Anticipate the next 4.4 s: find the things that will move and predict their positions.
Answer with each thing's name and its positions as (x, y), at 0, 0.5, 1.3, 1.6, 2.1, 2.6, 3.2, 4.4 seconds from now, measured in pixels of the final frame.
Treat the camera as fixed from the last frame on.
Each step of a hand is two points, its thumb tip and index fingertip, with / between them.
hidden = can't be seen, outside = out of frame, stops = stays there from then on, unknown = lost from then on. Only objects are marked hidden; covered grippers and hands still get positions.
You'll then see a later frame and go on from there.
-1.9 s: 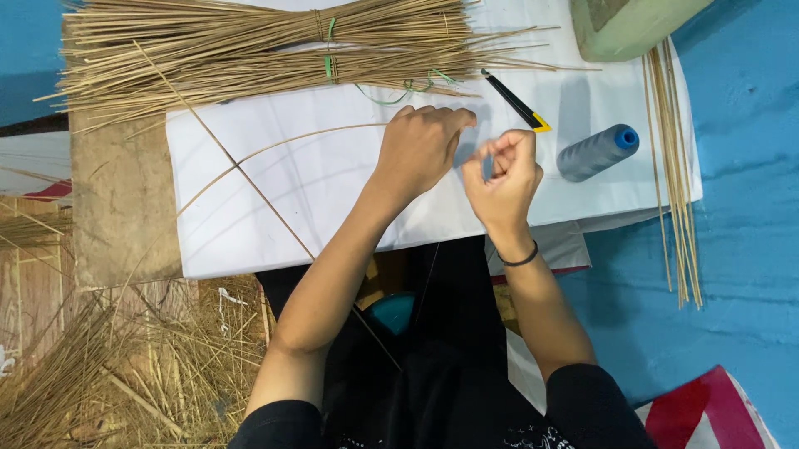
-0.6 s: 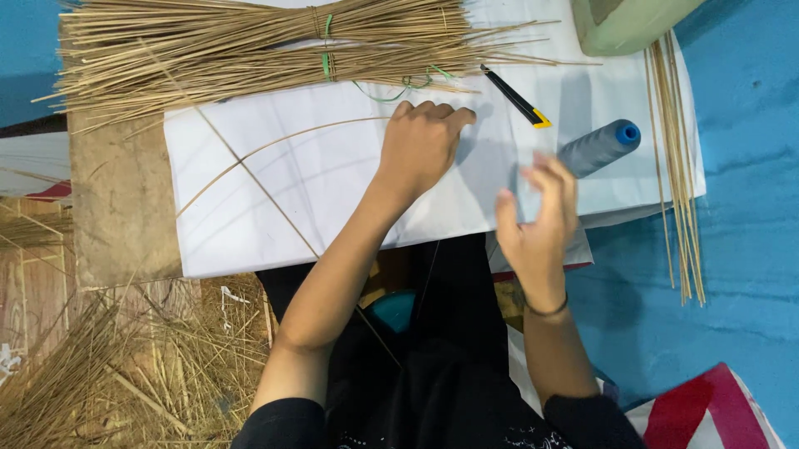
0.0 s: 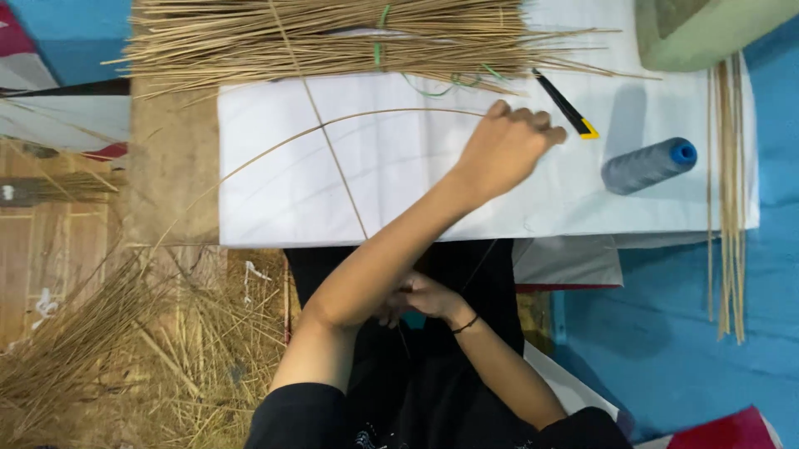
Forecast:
crossed bamboo kite frame with thread: (322, 126) (373, 2) (280, 145) (319, 135) (311, 138) (304, 137) (327, 125) (361, 120)
left hand: (543, 139)/(559, 140) (112, 208)/(153, 172) (461, 52)/outside (467, 72)/(475, 63) (458, 88)/(472, 84) (436, 72)/(445, 70) (444, 82)/(461, 65) (520, 126)/(498, 73)
right hand: (389, 305)/(375, 300) (407, 245)/(389, 241) (378, 297)/(363, 294) (424, 312)/(420, 300) (563, 110)/(581, 78) (587, 67)/(582, 77) (431, 324)/(406, 296) (384, 144)/(386, 138)

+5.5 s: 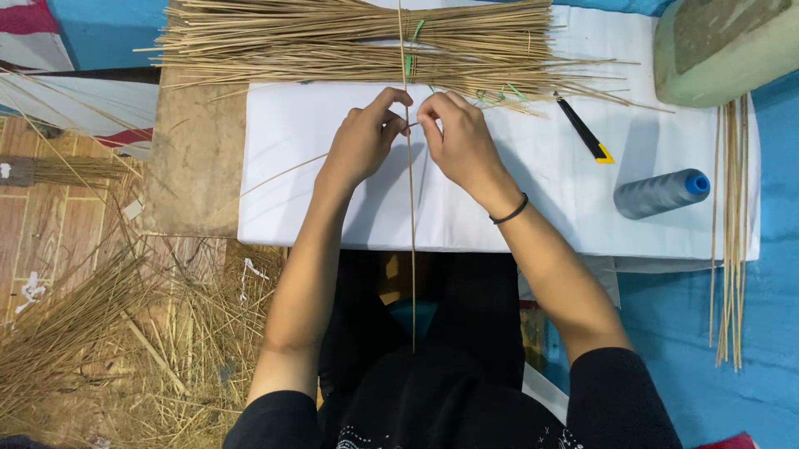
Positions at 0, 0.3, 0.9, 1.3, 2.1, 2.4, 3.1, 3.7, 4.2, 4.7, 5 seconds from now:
crossed bamboo kite frame with thread: (408, 126) (413, 127) (405, 125) (406, 126) (398, 124) (381, 124) (347, 135) (346, 136) (341, 136) stops
left hand: (396, 125)/(408, 106) (405, 127)/(416, 122) (395, 125)/(406, 106) (396, 125)/(406, 102) (388, 121)/(396, 106) (368, 103)/(367, 81) (543, 164)/(557, 139) (541, 161)/(561, 133) (540, 157)/(547, 160) stops
right hand: (422, 118)/(423, 122) (423, 126)/(425, 125) (525, 141)/(524, 135) (586, 177)/(642, 114) (583, 168)/(607, 120) (587, 164)/(571, 161) (570, 162)/(554, 162) (567, 161)/(559, 158) (566, 157)/(573, 149) (562, 156)/(568, 150) (552, 165)/(549, 160)

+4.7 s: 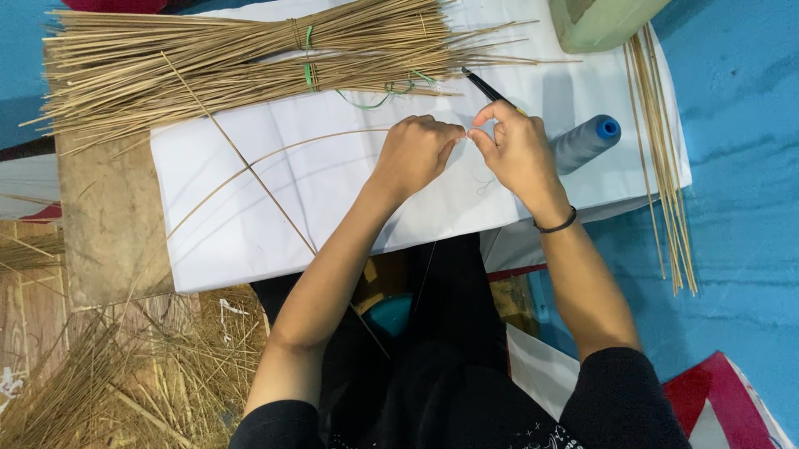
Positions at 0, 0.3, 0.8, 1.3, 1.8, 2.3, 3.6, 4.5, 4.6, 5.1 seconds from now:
crossed bamboo kite frame with thread: (250, 166) (247, 167) (245, 166) (246, 164) (244, 166) (240, 170) (237, 170) (234, 172) stops
right hand: (476, 132)/(479, 125) (470, 142)/(465, 139) (465, 155)/(461, 154) (468, 159)/(469, 158) (498, 153)/(531, 150) (462, 151)/(459, 148) (469, 147)/(461, 149) (469, 158)/(460, 157) (474, 153)/(465, 157) (467, 141)/(465, 130)

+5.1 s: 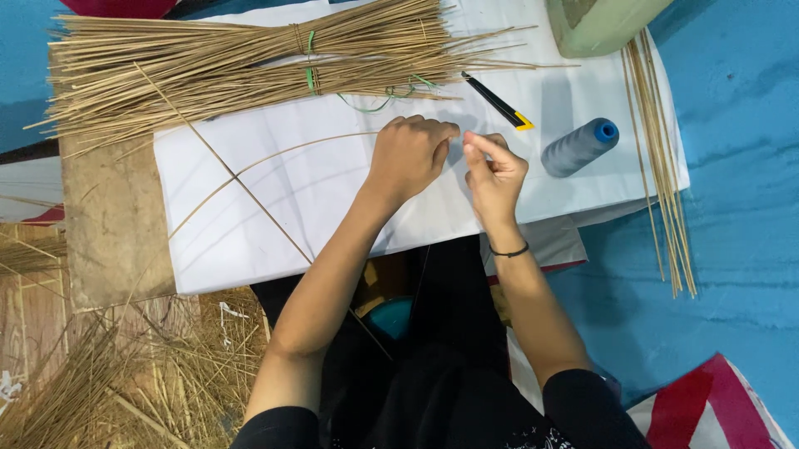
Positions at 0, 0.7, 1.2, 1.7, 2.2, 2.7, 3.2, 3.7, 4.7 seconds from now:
crossed bamboo kite frame with thread: (235, 177) (234, 177) (245, 190) (244, 197) (272, 180) (310, 106) (327, 56) (298, 60) (306, 86)
left hand: (446, 140)/(454, 137) (444, 142)/(450, 140) (444, 142)/(452, 136) (440, 144)/(447, 138) (477, 152)/(485, 136) (248, 201)/(224, 177) (264, 164)/(257, 148) (276, 72)/(277, 63) (298, 89)/(290, 87)
right hand: (468, 145)/(466, 133) (458, 143)/(462, 123) (468, 185)/(475, 174) (525, 232)/(526, 223) (377, 320)/(356, 323) (371, 251)/(351, 273) (362, 213)/(347, 235) (357, 244)/(340, 232) (355, 202)/(347, 166)

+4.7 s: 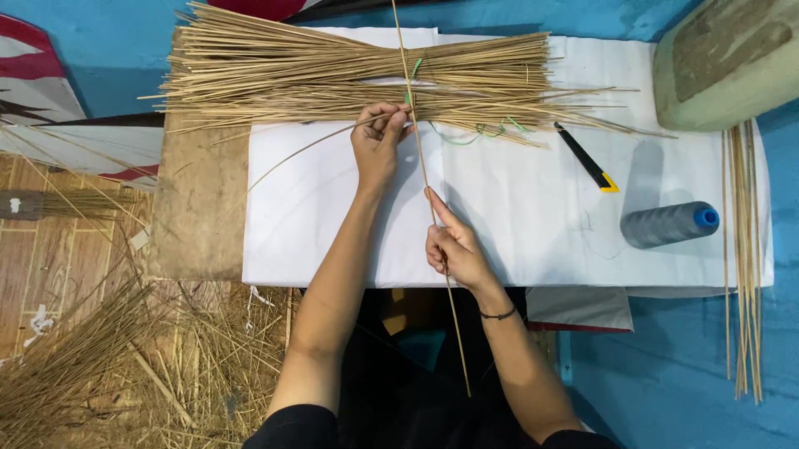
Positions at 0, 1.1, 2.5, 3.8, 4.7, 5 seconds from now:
crossed bamboo kite frame with thread: (412, 110) (446, 10) (414, 107) (448, 20) (413, 100) (406, 107)
right hand: (432, 229)/(430, 191) (447, 189)/(432, 189) (422, 230)/(424, 229) (441, 192)/(427, 172) (410, 238)/(404, 219) (412, 239)/(404, 219)

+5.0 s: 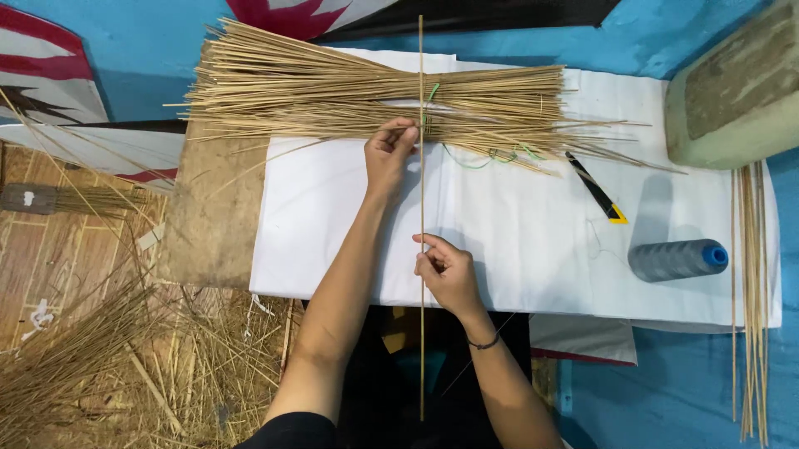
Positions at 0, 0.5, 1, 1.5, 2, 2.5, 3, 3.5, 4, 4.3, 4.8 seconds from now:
crossed bamboo kite frame with thread: (422, 127) (413, 127) (414, 125) (438, 109) (466, 66) (461, 46) (465, 48) (432, 131) (427, 138) (407, 140) (426, 123)
left hand: (415, 129)/(411, 120) (405, 125)/(399, 118) (409, 126)/(401, 120) (411, 127)/(405, 115) (417, 133)/(408, 120) (418, 133)/(409, 120) (418, 134)/(409, 120) (386, 125)/(377, 118) (70, 294)/(74, 286) (422, 267)/(411, 235) (444, 229)/(439, 205)
right hand: (421, 257)/(413, 236) (422, 254)/(415, 231) (422, 256)/(415, 233) (442, 248)/(433, 228) (457, 233)/(450, 210) (451, 214)/(445, 191) (451, 217)/(446, 192) (433, 272)/(427, 249) (437, 283)/(426, 260) (437, 279)/(429, 264) (438, 299)/(426, 292)

